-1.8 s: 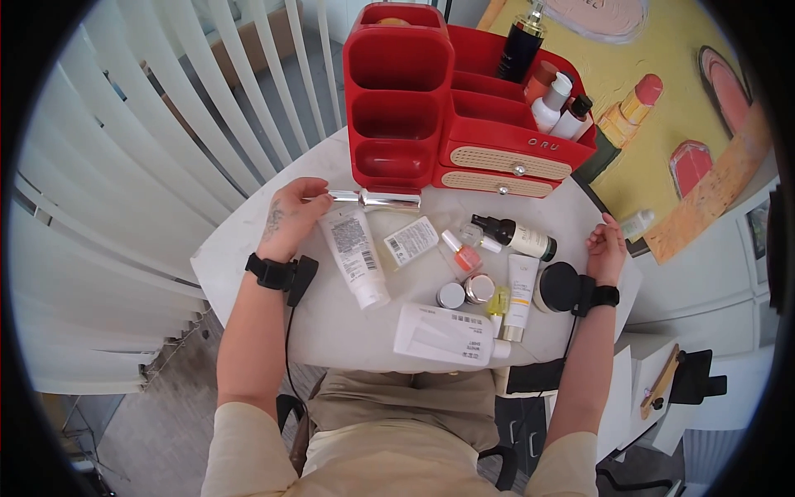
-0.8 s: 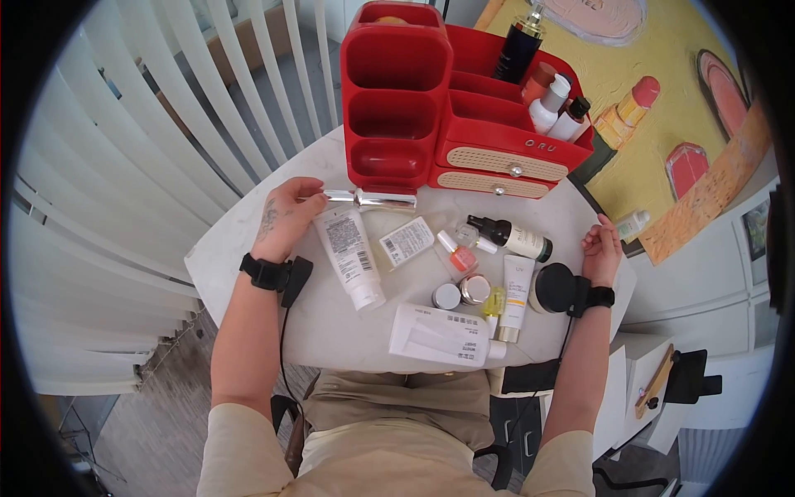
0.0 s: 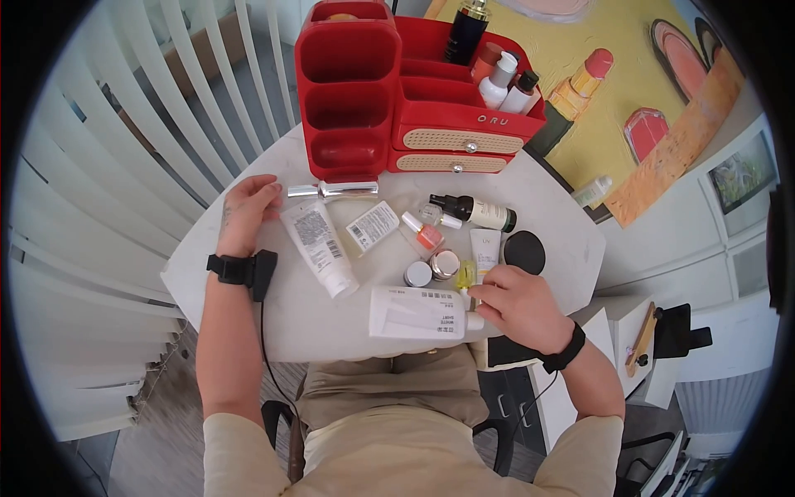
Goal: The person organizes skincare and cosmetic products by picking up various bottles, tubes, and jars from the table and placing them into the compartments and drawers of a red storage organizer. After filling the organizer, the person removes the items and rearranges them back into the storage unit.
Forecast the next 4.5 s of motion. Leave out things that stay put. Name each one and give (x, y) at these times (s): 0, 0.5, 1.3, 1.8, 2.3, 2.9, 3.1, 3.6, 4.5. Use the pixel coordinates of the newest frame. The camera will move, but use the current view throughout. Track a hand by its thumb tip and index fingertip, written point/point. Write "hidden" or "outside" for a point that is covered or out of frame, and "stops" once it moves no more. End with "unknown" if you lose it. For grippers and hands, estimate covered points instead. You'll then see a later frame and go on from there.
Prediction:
yellow nail polish bottle: (466, 277) (465, 254) (461, 243) (460, 248) (453, 278) (446, 264) (448, 259) (452, 259) (466, 260)
coral nail polish bottle: (426, 232) (426, 232) (426, 232) (426, 232) (426, 232) (430, 237) (430, 239) (437, 234) (428, 67)
left hand: (275, 186)/(276, 181) (275, 184)/(276, 179) (277, 185)/(277, 180) (277, 184)/(276, 180) (316, 191)/(318, 168) (407, 232)/(420, 222) (408, 229)/(416, 220) (416, 229)/(422, 223) (429, 51)/(426, 50)
right hand: (485, 311)/(479, 297) (476, 297)/(472, 266) (476, 273)/(469, 238) (469, 273)/(464, 239) (475, 269)/(478, 264) (464, 282)/(478, 271) (467, 277)/(483, 267) (473, 275)/(487, 270) (492, 269)/(496, 264)

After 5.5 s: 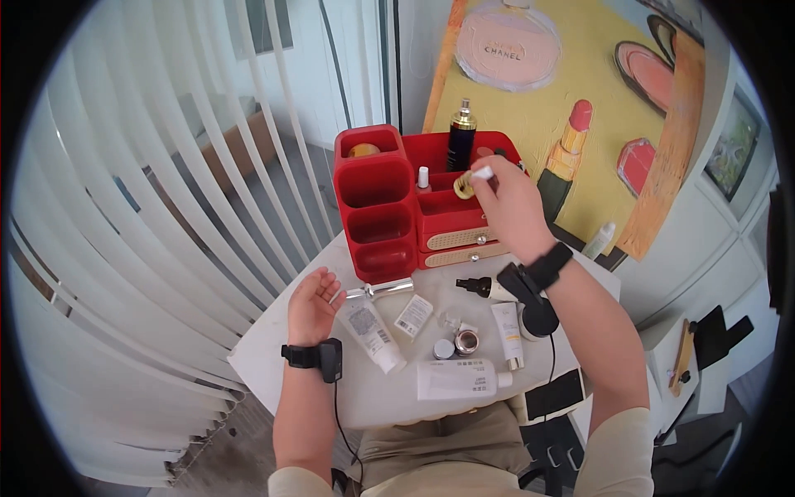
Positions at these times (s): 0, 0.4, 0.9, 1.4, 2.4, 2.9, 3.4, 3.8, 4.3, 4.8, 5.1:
yellow nail polish bottle: (468, 184) (441, 177) stops
clear nail polish bottle: (450, 319) (450, 319) (450, 319) (451, 313) (461, 177) stops
right hand: (476, 180)/(479, 173) (436, 162)/(451, 164) (449, 239)/(452, 234) (451, 324)/(461, 314) (455, 175)/(466, 165) (452, 177)/(457, 172) (455, 160)/(457, 153) (528, 293)/(531, 265) (481, 397)/(483, 374) (592, 256)/(581, 255) (574, 253)/(561, 250)

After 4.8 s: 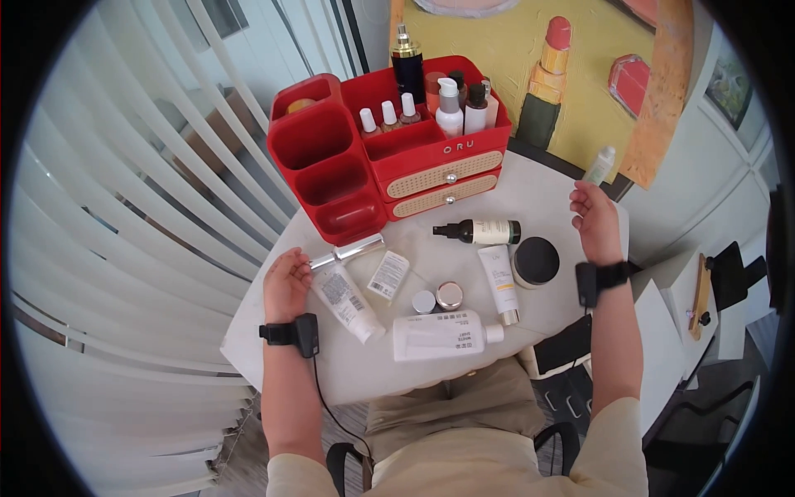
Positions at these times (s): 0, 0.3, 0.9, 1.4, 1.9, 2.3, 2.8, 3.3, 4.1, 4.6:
dark spray bottle with cream label: (482, 231) (482, 231) (482, 231) (481, 232) (487, 219) (439, 99) (380, 71) (386, 81) stops
left hand: (290, 255)/(298, 249) (288, 253)/(297, 249) (395, 229)/(401, 215) (452, 239)/(451, 222) (468, 222)/(464, 205) (394, 75)/(377, 66) (364, 46)/(348, 39) (378, 59)/(361, 41) (318, 268)/(312, 250) (317, 262)/(317, 251)
right hand: (589, 184)/(576, 184) (568, 182)/(552, 180) (565, 184)/(552, 181) (563, 184)/(551, 183) (561, 186)/(550, 183) (556, 190)/(547, 186) stops

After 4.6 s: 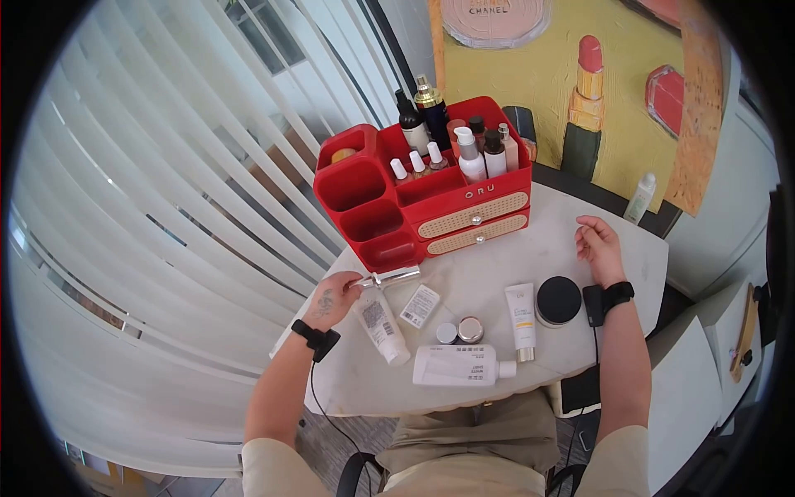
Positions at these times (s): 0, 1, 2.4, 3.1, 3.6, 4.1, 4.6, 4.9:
slim shiny silver bottle: (389, 277) (393, 128) stops
small blue jar with silver lid: (447, 333) (447, 333) (447, 333) (447, 333) (446, 323) (405, 190) (408, 195) (410, 198)
left hand: (358, 290)/(360, 280) (363, 108)/(367, 98) (339, 274)/(346, 268) (336, 281)/(343, 273) stops
right hand: (585, 228)/(578, 221) (581, 229)/(575, 223) (591, 224)/(584, 216) (441, 341)/(436, 313) (445, 330)/(440, 319) (404, 199)/(405, 184) (399, 198)/(419, 196) (411, 226)/(416, 218)

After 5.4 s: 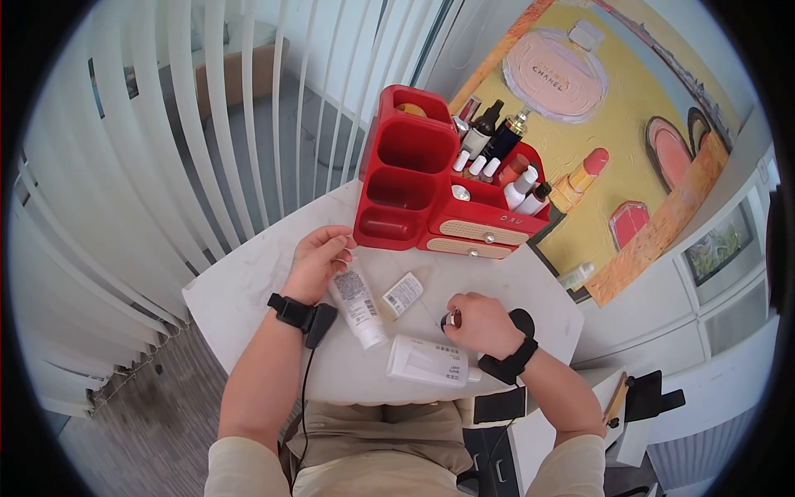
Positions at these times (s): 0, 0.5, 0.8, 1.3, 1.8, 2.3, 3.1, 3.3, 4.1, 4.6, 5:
small dark jar with rose-gold lid: (451, 321) (497, 188) (481, 185) (483, 190) stops
round jar with black lid: (520, 323) (520, 323) (520, 323) (520, 323) (517, 327) (514, 328) (523, 329) (549, 313) (527, 254) (525, 244) hidden
upper red drawer with woven front: (484, 232) (484, 232) (484, 232) (484, 232) (484, 232) (484, 232) (485, 249) (490, 270) (480, 281) (486, 253) (487, 232)
right hand: (453, 325)/(455, 313) (500, 193)/(508, 177) (484, 181)/(494, 174) (482, 194)/(490, 192) (520, 328)/(533, 300) (512, 348)/(528, 311) (521, 347)/(538, 312) (544, 329)/(562, 300) (526, 272)/(541, 255) (529, 302)/(533, 298) (499, 328)/(511, 312)

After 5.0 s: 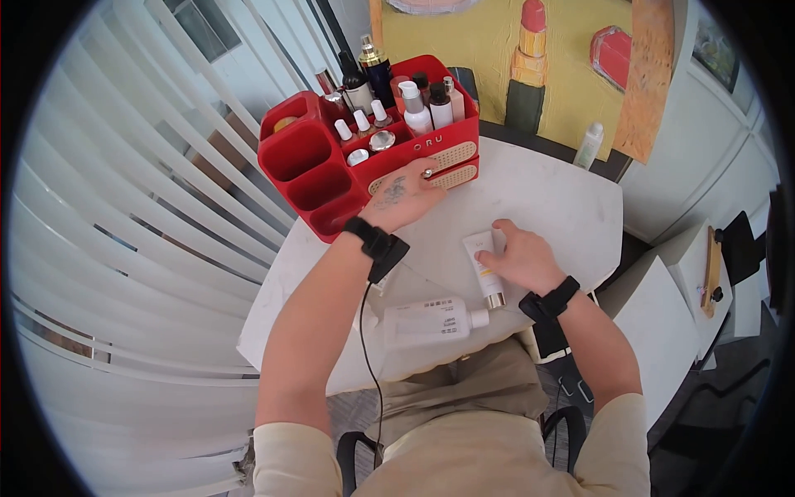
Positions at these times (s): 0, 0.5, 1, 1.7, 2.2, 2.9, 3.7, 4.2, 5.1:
large white rectangular bottle: (430, 323) (428, 321) (416, 314) (428, 60) (402, 35) (417, 45) (417, 57) stops
white tube with yellow mark and metallic cap: (484, 268) (484, 268) (484, 268) (484, 268) (484, 268) (484, 268) (484, 268) (483, 268) (426, 36)
left hand: (440, 192)/(431, 169) (311, 240)/(320, 229) (284, 254)/(296, 244) (293, 257)/(306, 248) unknown
right hand: (485, 258)/(500, 232) (487, 329)/(482, 309) (462, 314)/(460, 293) (483, 10)/outside (425, 9)/outside (421, 12)/(419, 4) (438, 26)/(441, 16) (476, 268)/(494, 233) (421, 28)/(438, 34)

